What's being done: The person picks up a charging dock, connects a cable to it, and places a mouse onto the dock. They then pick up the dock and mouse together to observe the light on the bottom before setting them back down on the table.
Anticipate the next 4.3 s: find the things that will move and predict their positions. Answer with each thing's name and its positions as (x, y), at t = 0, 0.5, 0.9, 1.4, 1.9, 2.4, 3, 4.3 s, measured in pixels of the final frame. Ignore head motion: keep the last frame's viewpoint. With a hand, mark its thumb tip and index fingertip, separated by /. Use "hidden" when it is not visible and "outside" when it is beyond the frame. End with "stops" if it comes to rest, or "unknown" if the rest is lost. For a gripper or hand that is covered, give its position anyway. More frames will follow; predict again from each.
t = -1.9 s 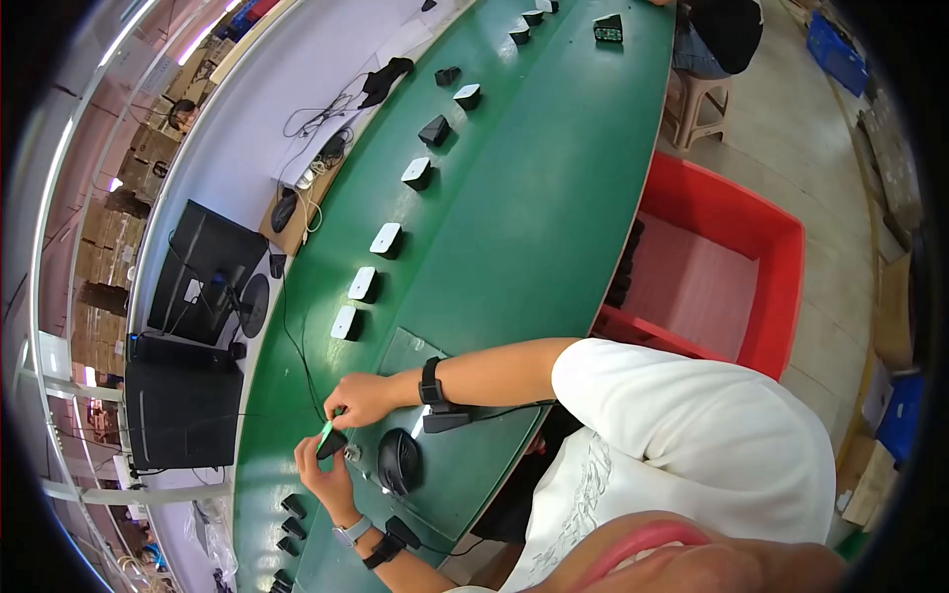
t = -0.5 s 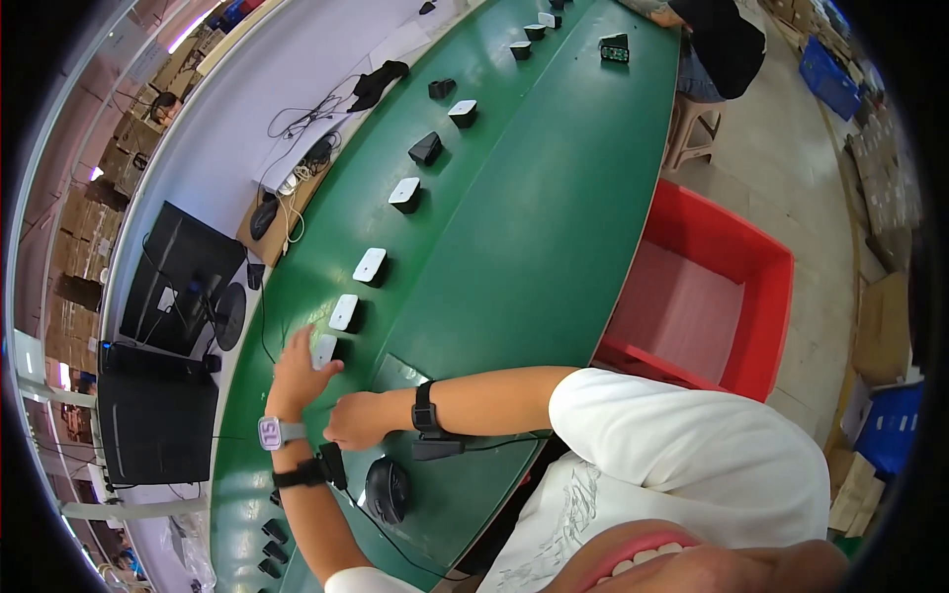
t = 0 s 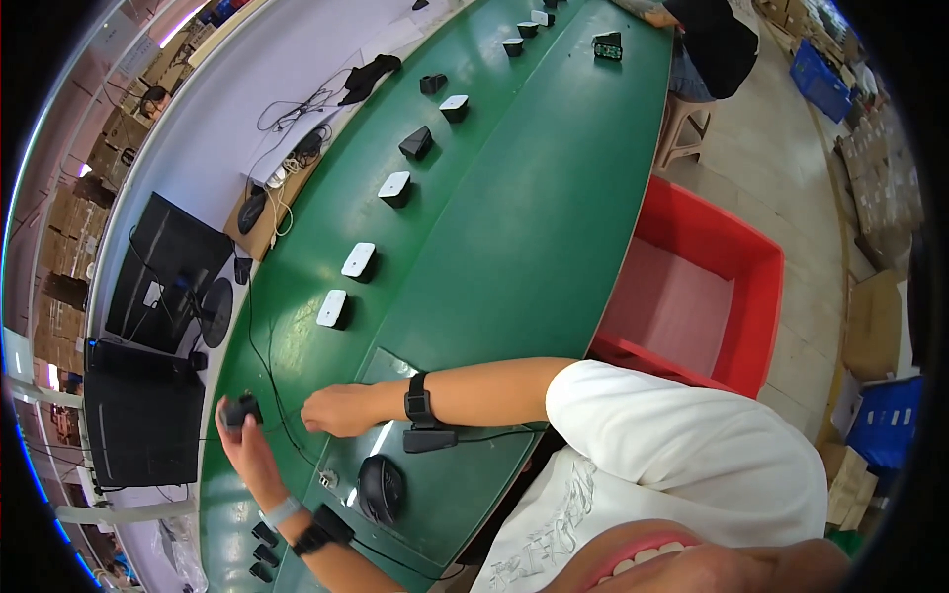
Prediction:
black charging dock with white base: (242, 412) (305, 457) (306, 462) (307, 465) (313, 467) (314, 462) (309, 463) (278, 475)
black wireless mouse: (381, 489) (381, 489) (381, 489) (381, 489) (381, 489) (381, 489) (381, 489) (330, 432)
thin black charging cable: (289, 417) (287, 431) (289, 423) (290, 421) (293, 422) (291, 419) (284, 422) (242, 456)
left hand: (261, 417)/(237, 390) (325, 464)/(293, 448) (328, 466)/(300, 455) (328, 464)/(299, 447) (328, 467)/(305, 450) (326, 465)/(305, 447) (333, 460)/(303, 444) (271, 470)/(273, 440)
right hand: (314, 433)/(320, 427) (309, 435)/(308, 429) (316, 444)/(315, 439) (319, 449)/(318, 442) (325, 450)/(323, 445) (326, 442)/(317, 437) (320, 437)/(309, 425) (323, 408)/(312, 436)

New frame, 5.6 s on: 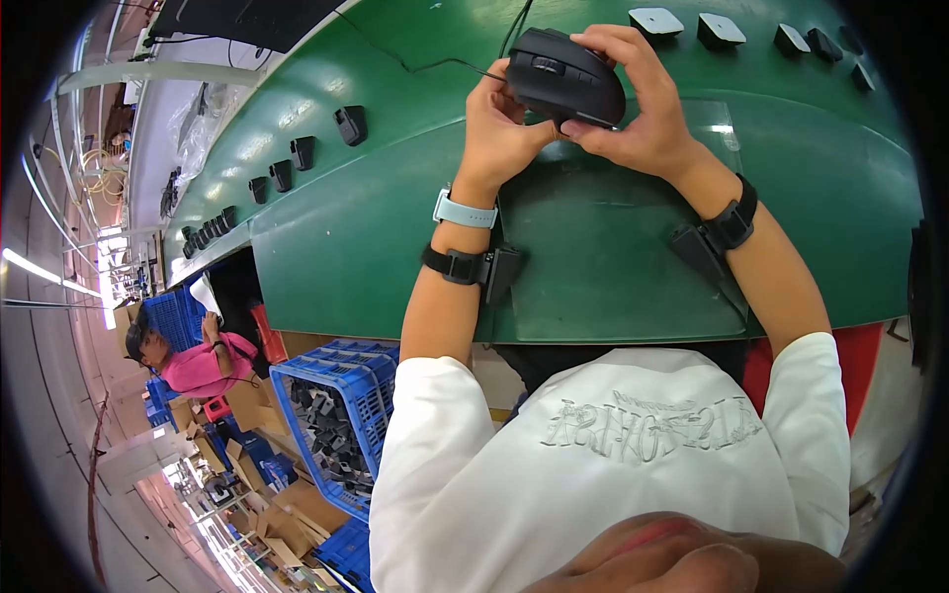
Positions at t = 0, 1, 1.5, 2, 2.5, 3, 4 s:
black charging dock with white base: hidden (514, 77) (528, 91) (531, 93) (533, 86) (548, 88) (559, 84)
black wireless mouse: (565, 79) (571, 197) stops
thin black charging cable: (452, 62) (522, 1) (560, 24) (563, 30) (558, 20) (570, 17) (560, 3)
left hand: (571, 125)/(541, 67) (539, 85)/(516, 65) (523, 102)/(511, 80) (528, 106)/(515, 85) (535, 101)/(523, 76) (547, 108)/(520, 70) (570, 107)/(540, 65)
right hand: (574, 118)/(574, 36) (580, 125)/(574, 92) (537, 87)/(536, 85) (536, 87)/(528, 93) (536, 83)/(525, 72) (549, 75)/(533, 69) (573, 75)/(554, 56)

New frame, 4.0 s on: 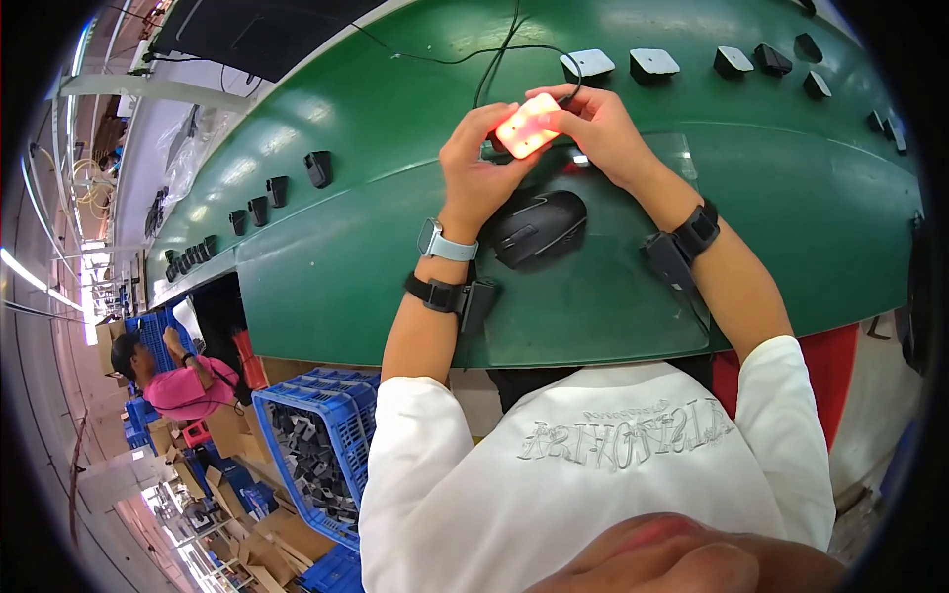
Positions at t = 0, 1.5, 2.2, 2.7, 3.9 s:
black charging dock with white base: (528, 126) (529, 135) (501, 127) (471, 121) (357, 163)
black charging dock with white base: (587, 65) (587, 65) (587, 65) (587, 65) (539, 76)
thin black charging cable: (534, 46) (530, 50) (498, 71) (503, 79) (486, 146)
left hand: (540, 145)/(513, 107) (544, 150)/(513, 105) (518, 146)/(503, 114) (496, 126)/(481, 100) (549, 73)/(536, 44)
right hand: (544, 115)/(527, 96) (539, 121)/(531, 105) (547, 132)/(542, 112) (542, 124)/(545, 111) (517, 150)/(516, 144)

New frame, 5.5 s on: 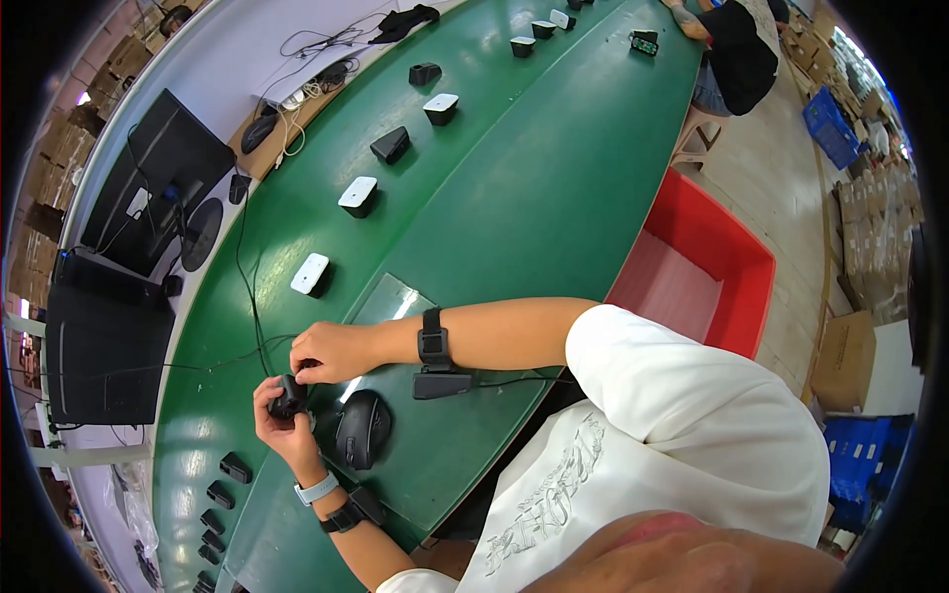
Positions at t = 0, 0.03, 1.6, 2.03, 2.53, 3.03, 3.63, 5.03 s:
black charging dock with white base: (286, 397) (286, 398) (246, 411) (282, 382) (279, 381) (275, 381) (274, 381) (290, 406)
black wireless mouse: (363, 428) (363, 428) (296, 380) (277, 349) (277, 351) (282, 338) (293, 330) (279, 383)
thin black charging cable: (276, 339) (276, 340) (204, 379) (223, 381) (221, 383) (222, 380) hidden (234, 396)
left hand: (299, 412)/(280, 389) (299, 413)/(281, 389) (239, 413)/(231, 392) (280, 394)/(261, 365) (277, 395)/(255, 372) (269, 398)/(258, 371) (277, 390)/(256, 365) (312, 393)/(286, 374)
right hand: (303, 381)/(304, 374) (303, 381)/(303, 374) (307, 400)/(285, 388) (289, 359)/(265, 331) (294, 369)/(265, 330) (296, 343)/(267, 321) (308, 328)/(275, 311) (312, 394)/(266, 355)

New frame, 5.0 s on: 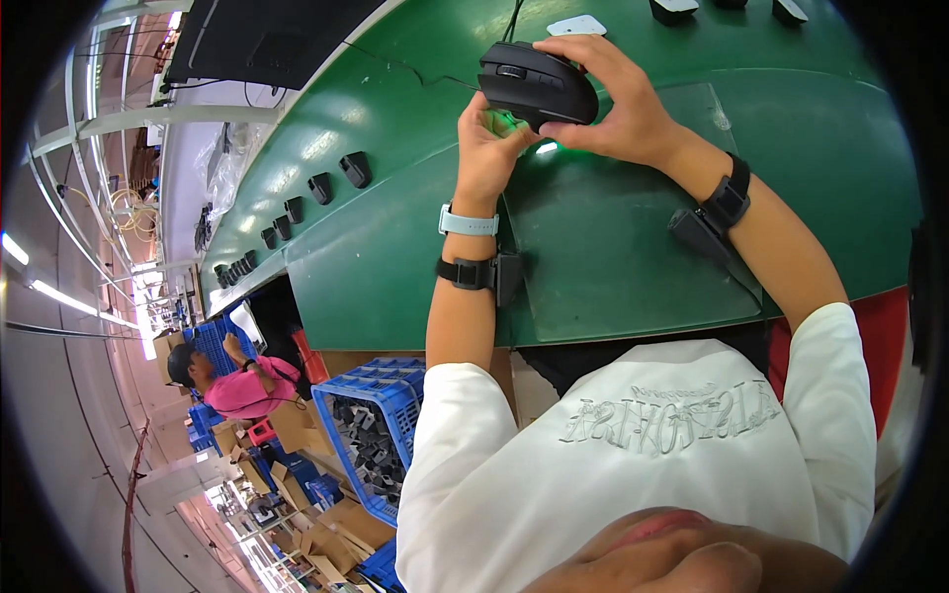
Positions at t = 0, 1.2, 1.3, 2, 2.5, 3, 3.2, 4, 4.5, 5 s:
black charging dock with white base: (507, 122) (515, 96) (507, 103) (499, 116) (495, 117) (497, 115) (499, 116) (500, 118) (507, 110) (474, 107)
black wireless mouse: (537, 85) (571, 202) stops
thin black charging cable: (439, 79) (540, 54) (538, 54) (525, 53) (522, 54) (520, 56) (522, 58) (506, 61) (497, 67) (516, 62)
left hand: (537, 126)/(521, 90) (531, 102)/(506, 85) (524, 108)/(500, 88) (509, 115)/(499, 103) (510, 115)/(500, 102) (509, 116)/(500, 103) (508, 119)/(501, 107) (509, 120)/(502, 104) (510, 132)/(498, 91) (477, 127)/(459, 93)
right hand: (553, 124)/(538, 49) (564, 105)/(555, 76) (549, 95)/(544, 66) (536, 106)/(535, 93) (536, 108)/(535, 97) (536, 114)/(536, 102) (536, 118)/(538, 107) (537, 119)/(541, 112) (540, 110)/(541, 105) (537, 99)/(538, 95)

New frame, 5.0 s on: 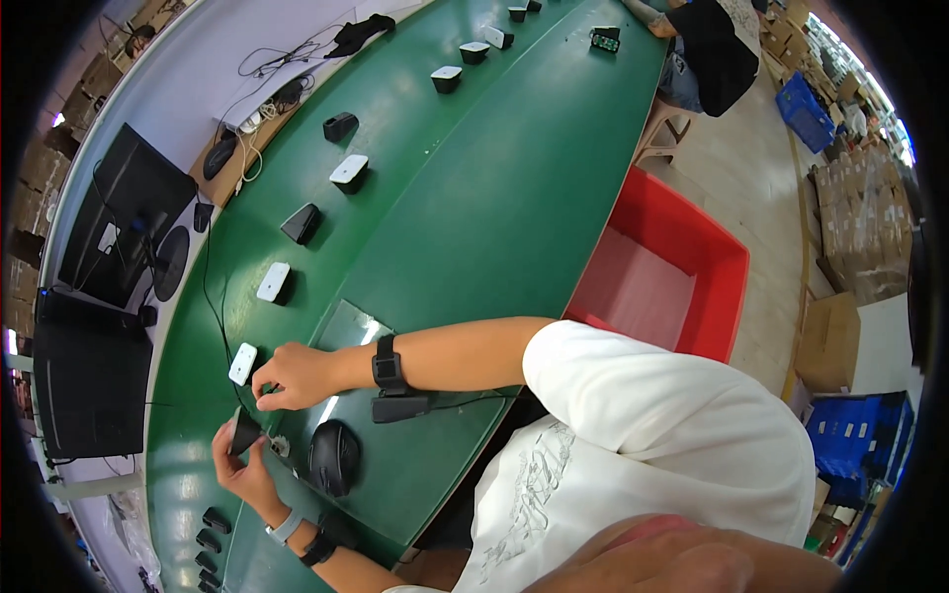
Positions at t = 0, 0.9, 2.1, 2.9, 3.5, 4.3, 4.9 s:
black charging dock with white base: (243, 431) (221, 486) (218, 499) stops
black charging dock with white base: (245, 363) (245, 363) (254, 417) (254, 418) (259, 417) (220, 447) (252, 425)
black wireless mouse: (334, 457) (334, 457) (334, 457) (334, 457) (334, 457) (298, 440) (260, 383)
thin black charging cable: (237, 391) (249, 402) (234, 396) (240, 388) (245, 387) (204, 422) (202, 455)
left hand: (257, 441)/(229, 427) (227, 488)/(216, 497) (269, 429)/(241, 409) (274, 427)/(249, 412) (284, 416)/(249, 397) (218, 437)/(220, 410) (267, 409)/(239, 400)
right hand: (264, 409)/(266, 401) (277, 407)/(282, 400) (257, 398)/(261, 394) (271, 404)/(272, 399) (263, 396)/(251, 382) (312, 437)/(281, 424) (274, 372)/(236, 348)

